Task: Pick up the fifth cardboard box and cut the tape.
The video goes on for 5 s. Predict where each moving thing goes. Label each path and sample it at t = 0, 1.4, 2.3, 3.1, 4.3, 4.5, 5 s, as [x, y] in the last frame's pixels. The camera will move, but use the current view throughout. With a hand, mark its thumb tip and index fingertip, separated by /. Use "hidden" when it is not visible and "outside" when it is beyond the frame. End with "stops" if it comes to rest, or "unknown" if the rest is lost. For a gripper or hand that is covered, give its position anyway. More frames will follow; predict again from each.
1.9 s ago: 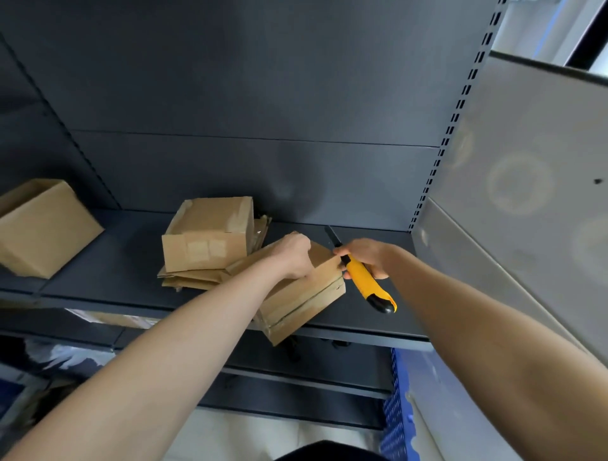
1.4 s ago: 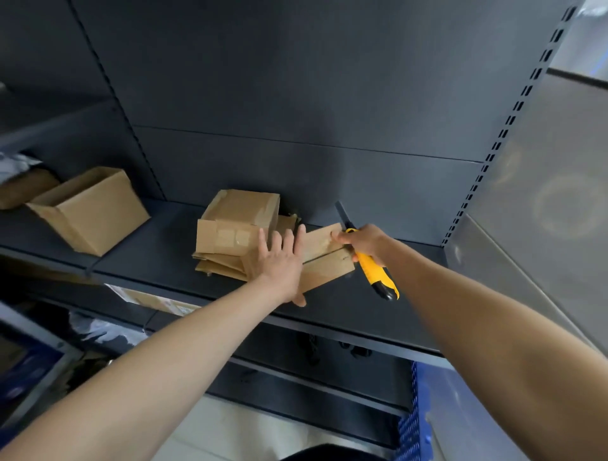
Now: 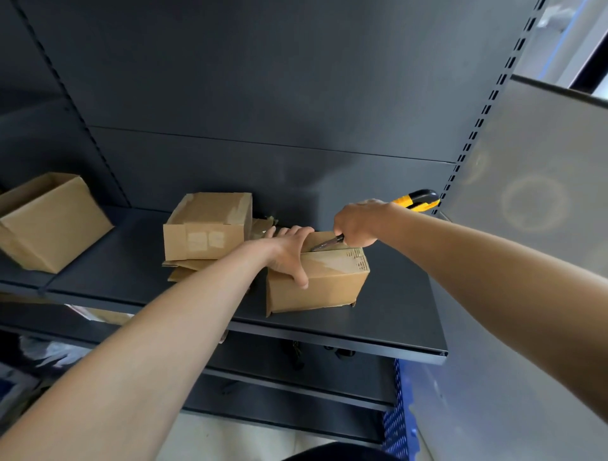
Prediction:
brown cardboard box with printed tape: [318, 274] [312, 270] [307, 280] [309, 278] [316, 274] stops
yellow and black utility knife: [385, 215] [393, 297] [393, 297] [393, 297] [412, 280] stops
left hand: [308, 285]/[314, 227] [307, 244]/[306, 227] [303, 247]/[308, 236] [310, 243]/[327, 238] [329, 278]/[323, 222] stops
right hand: [350, 233]/[347, 241] [340, 212]/[348, 239] [328, 243]/[342, 235] [389, 269]/[385, 267] [381, 248]/[393, 276] stops

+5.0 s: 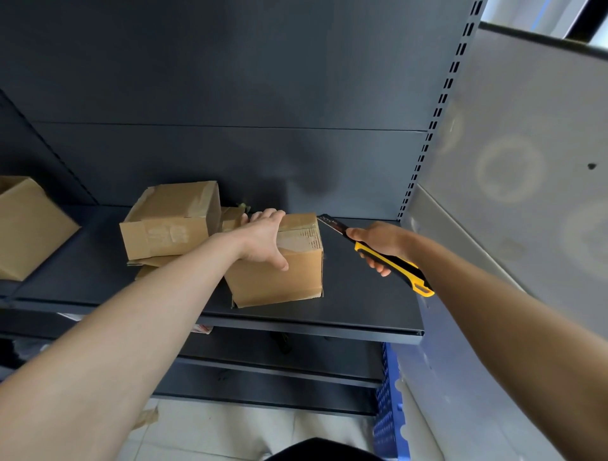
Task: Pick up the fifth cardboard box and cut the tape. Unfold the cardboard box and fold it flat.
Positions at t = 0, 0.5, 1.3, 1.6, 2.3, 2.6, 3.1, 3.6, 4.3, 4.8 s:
brown cardboard box with printed tape: [277, 263] [277, 263] [277, 263] [276, 261] [325, 272] [310, 266] [290, 256] [284, 257] [279, 251] [274, 246]
yellow and black utility knife: [383, 259] [381, 256] [389, 266] [391, 270] [389, 260] [376, 265] [391, 253] [395, 266] [393, 297] [372, 276]
left hand: [290, 267]/[284, 208] [290, 267]/[285, 208] [294, 265]/[288, 210] [294, 263]/[290, 209] [292, 253]/[352, 240] [321, 227]/[278, 204] [297, 271]/[303, 202] [282, 267]/[303, 208] [285, 255]/[300, 211] [284, 236]/[291, 223]
right hand: [347, 228]/[361, 257] [348, 225]/[360, 254] [349, 239]/[366, 266] [347, 243]/[367, 270] [350, 231]/[357, 244] [339, 245]/[344, 253] [361, 223]/[364, 239] [360, 240]/[364, 254] [373, 273]/[376, 275] [294, 206]/[304, 203]

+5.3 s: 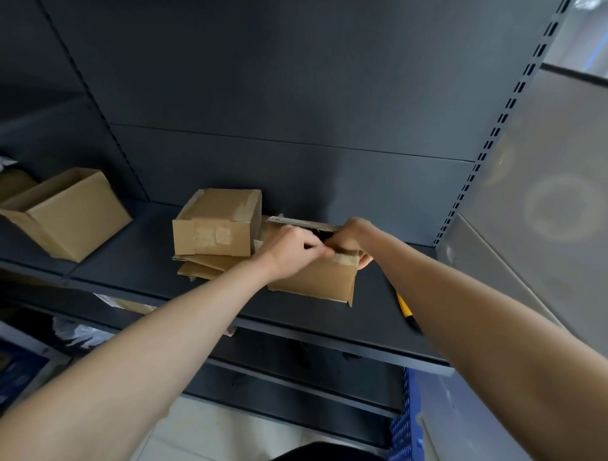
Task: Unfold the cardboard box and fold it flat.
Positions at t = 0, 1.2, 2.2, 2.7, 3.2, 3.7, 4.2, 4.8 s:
brown cardboard box with printed tape: [313, 264] [337, 259] [332, 239] [315, 225] [279, 206] [212, 226] [212, 225] [129, 216]
left hand: [329, 248]/[326, 253] [296, 228]/[293, 232] [272, 183]/[300, 205] [267, 213]/[244, 206] [229, 186]/[209, 191] [189, 222]/[171, 224] [185, 219]/[170, 218] [99, 215]/[83, 210]
right hand: [323, 251]/[339, 253] [365, 219]/[362, 242] [379, 225]/[385, 230] [380, 186]/[367, 217] [317, 198]/[339, 197] [241, 236]/[245, 240] [251, 214]/[254, 220] [171, 218]/[175, 221]

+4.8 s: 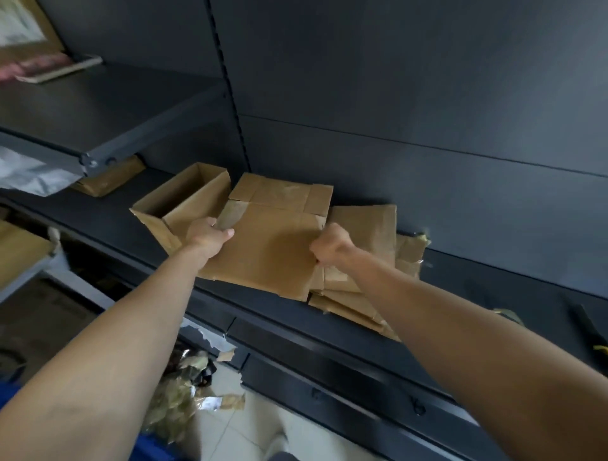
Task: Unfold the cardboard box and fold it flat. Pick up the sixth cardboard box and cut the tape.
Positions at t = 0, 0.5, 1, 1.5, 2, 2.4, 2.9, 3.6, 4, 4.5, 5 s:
brown cardboard box with printed tape: [269, 236] [254, 247] [268, 266] stops
yellow and black utility knife: [597, 344] [597, 344] [597, 344] [597, 344] [597, 344] [597, 344] [597, 344] [597, 344] [605, 390] outside outside
plain brown cardboard box: [183, 204] [183, 204] [192, 208] [190, 213] [323, 195] [512, 229] outside [567, 366] [555, 364] [546, 353] [551, 357]
left hand: [232, 228]/[212, 218] [214, 238]/[213, 228] [202, 212]/[195, 191] [171, 213]/[179, 211] [259, 218]/[263, 207] [463, 259]/[443, 239] [526, 276]/[527, 275] [577, 358]/[585, 297] [602, 378]/outside outside/[586, 262] outside/[584, 272]
right hand: [318, 243]/[317, 244] [334, 258]/[331, 253] [293, 214]/[297, 204] [246, 236]/[251, 236] [348, 220]/[341, 229] outside outside outside outside outside outside

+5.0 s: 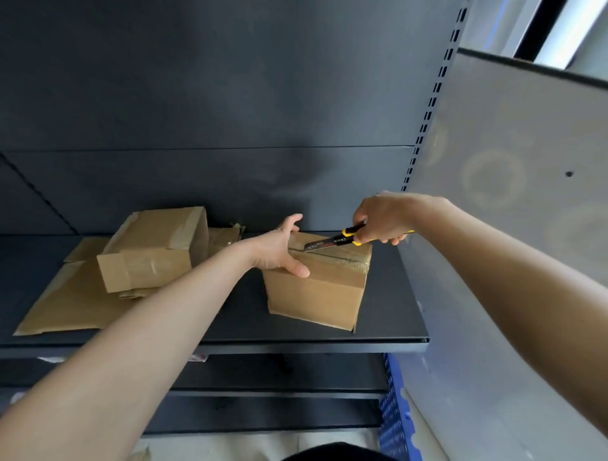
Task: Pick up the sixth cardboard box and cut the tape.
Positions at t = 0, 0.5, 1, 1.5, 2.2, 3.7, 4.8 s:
yellow and black utility knife: [366, 233] [347, 231] [403, 244] [442, 255] [393, 267] [455, 246] [446, 291]
plain brown cardboard box: [316, 280] [316, 279] [317, 278] [317, 279] [342, 285] [325, 283] [328, 282]
left hand: [309, 275]/[299, 214] [310, 272]/[306, 224] [309, 270]/[307, 230] [325, 253]/[295, 216] [338, 251]/[307, 215] [306, 287]/[321, 234] [341, 285]/[340, 230]
right hand: [358, 236]/[363, 239] [355, 234]/[366, 236] [406, 247]/[423, 245] [411, 241]/[426, 251] [363, 255]/[374, 267] [412, 251]/[427, 246] [402, 262]/[424, 289]

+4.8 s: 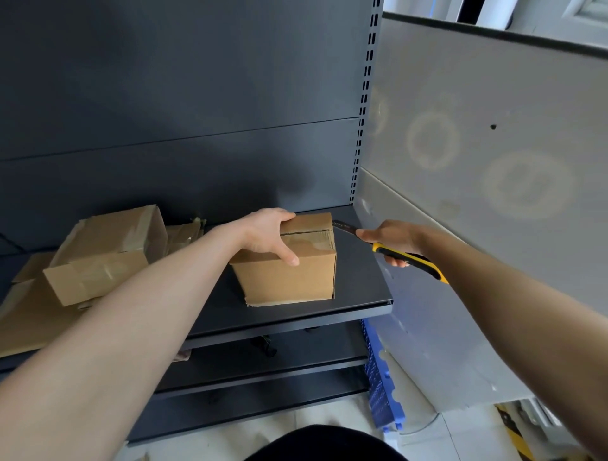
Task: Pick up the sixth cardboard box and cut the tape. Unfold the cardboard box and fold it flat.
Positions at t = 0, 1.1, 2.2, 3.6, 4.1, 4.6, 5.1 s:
yellow and black utility knife: [394, 252] [342, 268] stops
plain brown cardboard box: [287, 260] [286, 259] [284, 263] [275, 259] [277, 261] [280, 261] [283, 262]
left hand: [298, 261]/[295, 209] [292, 260]/[301, 224] [314, 266]/[311, 246] [259, 217]/[235, 210] [237, 244]/[232, 242] [235, 260]/[239, 260] [237, 249]/[245, 240]
right hand: [355, 231]/[378, 254] [338, 219]/[343, 234] [316, 235]/[309, 219] [311, 225]/[307, 221] [278, 221]/[291, 214] [280, 222]/[295, 220] [264, 226]/[264, 222]

